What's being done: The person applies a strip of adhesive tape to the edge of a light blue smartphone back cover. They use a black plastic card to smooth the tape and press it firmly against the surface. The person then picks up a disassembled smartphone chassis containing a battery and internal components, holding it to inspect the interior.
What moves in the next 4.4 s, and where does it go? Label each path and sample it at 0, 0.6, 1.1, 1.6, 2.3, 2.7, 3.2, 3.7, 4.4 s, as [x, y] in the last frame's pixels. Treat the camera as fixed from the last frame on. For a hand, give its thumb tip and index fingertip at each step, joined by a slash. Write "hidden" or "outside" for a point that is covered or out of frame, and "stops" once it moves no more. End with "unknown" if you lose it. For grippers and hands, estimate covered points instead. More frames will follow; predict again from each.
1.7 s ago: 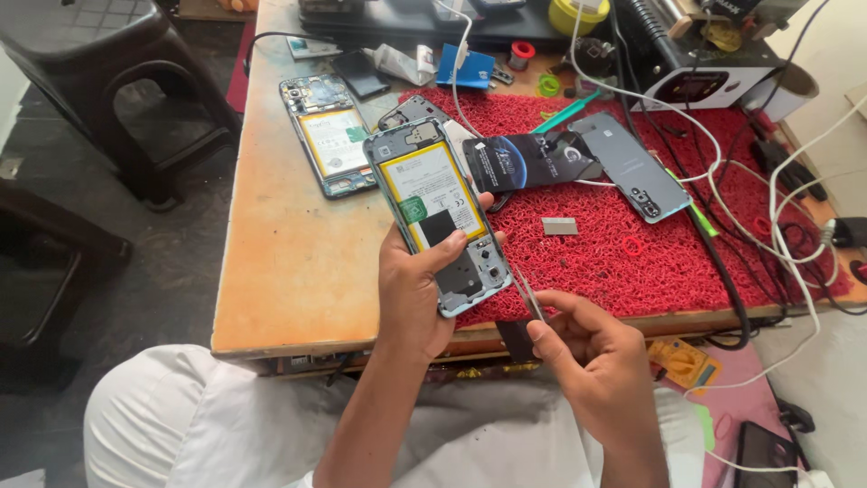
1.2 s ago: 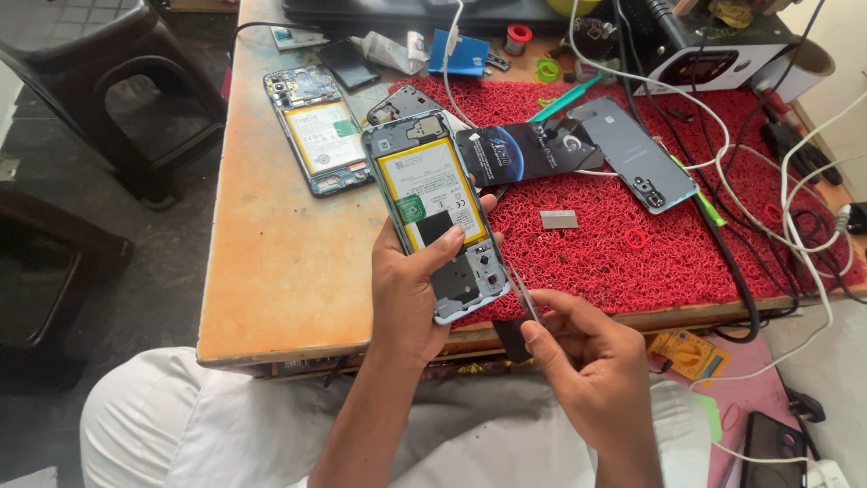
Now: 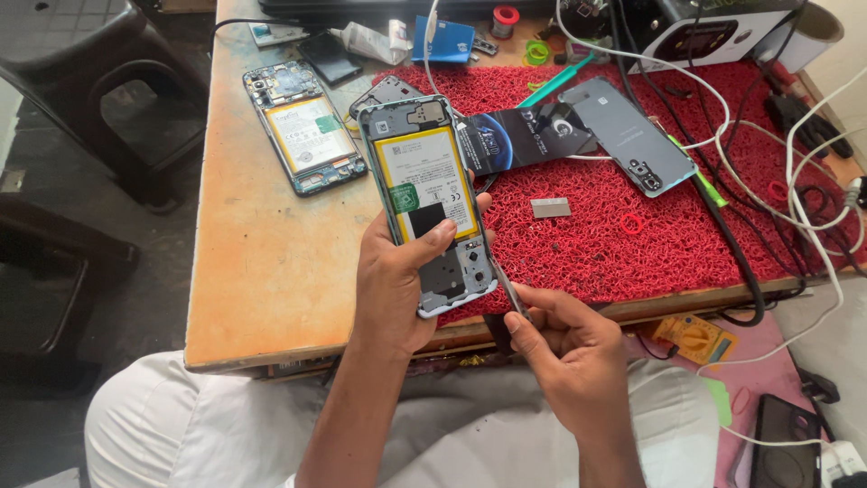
light blue phone chassis with battery: [427, 205] [431, 209] [434, 215] [437, 215] stops
metal tweezers: [515, 300] [530, 298] [554, 277] [537, 270] [539, 277] [537, 272] [532, 270] [533, 275] [532, 267]
right hand: [512, 321]/[513, 289] [531, 317]/[528, 283] [563, 287]/[557, 260] [554, 279]/[539, 253] [552, 292]/[544, 263] [545, 282]/[542, 262] [548, 278]/[536, 260] [540, 283]/[540, 262] [537, 272]/[540, 259]

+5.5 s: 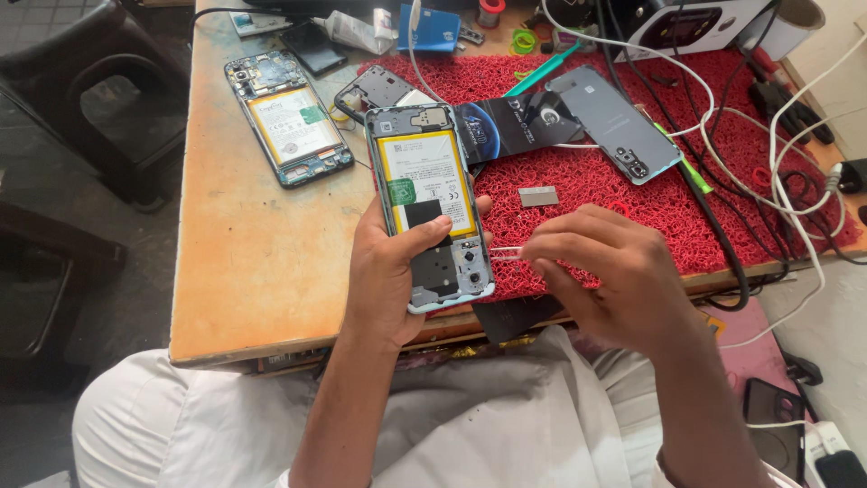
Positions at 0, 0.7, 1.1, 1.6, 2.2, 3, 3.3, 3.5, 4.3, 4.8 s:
light blue phone chassis with battery: [428, 207] [428, 207] [430, 207] [431, 207] [436, 208] [448, 214] [438, 210] [427, 191] [459, 242] [460, 257]
metal tweezers: [522, 253] [515, 257] [515, 257] [533, 254] [490, 273] [549, 214] [550, 278] [531, 287] [563, 141] [555, 223]
left hand: [449, 221]/[447, 174] [451, 219]/[445, 172] [449, 219]/[443, 174] [453, 221]/[445, 172] [455, 224]/[448, 179] [465, 234]/[459, 187] [455, 228]/[451, 182] [429, 206]/[436, 158] [421, 253]/[436, 232] [428, 265]/[445, 241]
right hand: [536, 261]/[524, 241] [540, 266]/[521, 249] [538, 264]/[515, 247] [530, 266]/[530, 246] [497, 281]/[493, 258] [535, 217]/[544, 205] [512, 268]/[516, 261] [494, 281]/[497, 247] [543, 177]/[538, 139] [557, 230]/[560, 192]

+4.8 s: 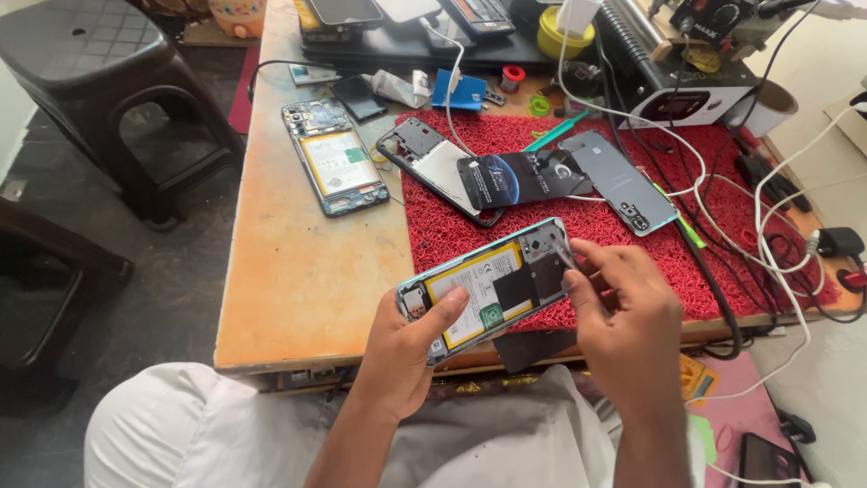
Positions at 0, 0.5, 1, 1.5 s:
left hand: [460, 295]/[473, 275] [466, 295]/[479, 279] [468, 294]/[475, 256] [468, 293]/[472, 255]

